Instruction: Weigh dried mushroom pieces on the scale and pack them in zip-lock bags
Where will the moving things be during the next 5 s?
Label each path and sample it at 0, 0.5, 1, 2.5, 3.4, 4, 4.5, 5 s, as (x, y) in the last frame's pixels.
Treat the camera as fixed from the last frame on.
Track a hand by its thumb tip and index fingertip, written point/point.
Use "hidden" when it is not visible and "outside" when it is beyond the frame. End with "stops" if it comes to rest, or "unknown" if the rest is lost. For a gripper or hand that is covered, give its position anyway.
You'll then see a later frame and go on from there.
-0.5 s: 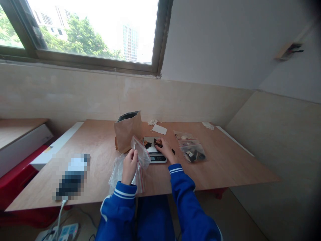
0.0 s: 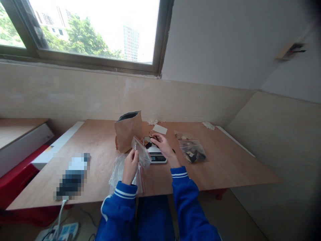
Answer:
clear zip-lock bag: (142, 153) (144, 154) (141, 155) (145, 154) (146, 160) (146, 159) stops
bunch of dried mushroom pieces: (152, 139) (145, 146) hidden (145, 157) (145, 163) (145, 163) (148, 163) (148, 164)
left hand: (138, 151)/(137, 159) (141, 151)/(142, 157) (137, 150)/(136, 158) (133, 150)/(134, 153) (130, 150)/(133, 151) (131, 151)/(132, 152) (132, 153)/(132, 153) (136, 153)/(135, 154)
right hand: (152, 140)/(152, 137) (141, 147)/(139, 147) (146, 140)/(142, 138) (154, 149)/(148, 150) (163, 149)/(159, 149) (165, 149)/(161, 150) stops

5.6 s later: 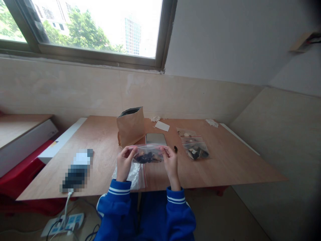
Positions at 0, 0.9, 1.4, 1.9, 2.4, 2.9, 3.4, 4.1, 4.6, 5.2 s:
bunch of dried mushroom pieces: (147, 158) (149, 163) stops
left hand: (137, 148)/(137, 149) (137, 148)/(137, 149) (140, 149)/(139, 149) (140, 150)/(139, 151) (144, 152)/(143, 152) (145, 151)/(144, 151) (146, 152)/(146, 153) (148, 154)/(148, 153) stops
right hand: (162, 148)/(159, 148) (163, 148)/(161, 149) (164, 148)/(162, 149) (161, 150)/(161, 151) (160, 150)/(160, 150) (160, 149)/(160, 151) (157, 151)/(156, 152) (155, 152)/(153, 154) (155, 152)/(153, 154) (151, 152)/(150, 153)

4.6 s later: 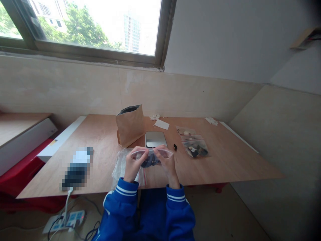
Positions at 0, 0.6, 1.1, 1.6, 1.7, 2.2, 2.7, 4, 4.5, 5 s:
clear zip-lock bag: (150, 158) (149, 158) (148, 157) (148, 157) (149, 157) (197, 157) (200, 160) stops
brown paper pouch with red label: (130, 126) (130, 126) (130, 126) (130, 126) (130, 126) (130, 126) (130, 127) (136, 143) stops
bunch of dried mushroom pieces: (150, 161) (149, 161) (148, 160) (148, 162) (149, 163) (196, 161) (200, 163) stops
dark dried mushroom piece: (175, 147) (175, 147) (175, 147) (175, 147) (175, 147) (175, 147) (176, 146) hidden (157, 138) (157, 138)
left hand: (149, 152)/(148, 151) (149, 151)/(148, 150) (146, 150)/(146, 149) (134, 144)/(143, 151) (134, 144)/(145, 152) (121, 141)/(108, 134) (126, 143)/(123, 139) (123, 144)/(124, 140) stops
right hand: (154, 150)/(153, 152) (150, 150)/(150, 151) (152, 147)/(150, 149) (165, 145)/(158, 149) (165, 145)/(159, 149) (212, 147)/(206, 153) (178, 151)/(176, 146) unknown

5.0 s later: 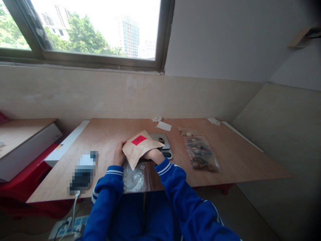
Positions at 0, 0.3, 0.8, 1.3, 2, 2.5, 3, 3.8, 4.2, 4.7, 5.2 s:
brown paper pouch with red label: (138, 147) (137, 144) (136, 139) (136, 135) (136, 134) (136, 134) stops
bunch of dried mushroom pieces: hidden (142, 146) hidden (156, 138) (157, 140) stops
right hand: (129, 150)/(129, 146) (139, 150)/(135, 147) (148, 140)/(142, 140) (159, 140)/(156, 139) (157, 137)/(154, 132) (164, 132)/(164, 131) (167, 132)/(162, 132) (162, 138)/(161, 136) (161, 139)/(161, 138) (150, 140)/(147, 139) (145, 144)/(142, 142)

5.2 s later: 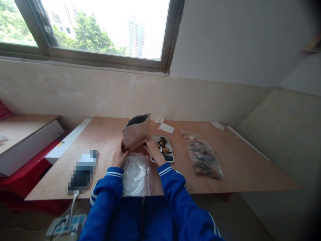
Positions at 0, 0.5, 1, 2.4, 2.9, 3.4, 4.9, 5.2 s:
brown paper pouch with red label: (136, 133) (136, 133) (137, 141) (136, 145) (136, 142) (137, 138) stops
small dried mushroom piece: (144, 143) (157, 138) hidden hidden hidden hidden hidden hidden
few dark dried mushroom pieces: hidden hidden hidden hidden (144, 141) (175, 135) (175, 141) (174, 142)
right hand: (146, 145)/(143, 143) (157, 137)/(156, 136) (153, 134)/(147, 135) (138, 146)/(130, 145) (149, 140)/(138, 139) (174, 135)/(173, 130) (175, 140)/(174, 141) (175, 141)/(173, 142)

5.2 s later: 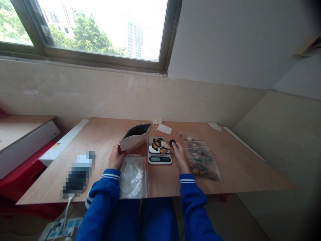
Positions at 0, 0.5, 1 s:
few dark dried mushroom pieces: (172, 143) (167, 142) (155, 148)
right hand: (172, 142)/(171, 143) (167, 142)/(168, 140) (156, 149)/(153, 151)

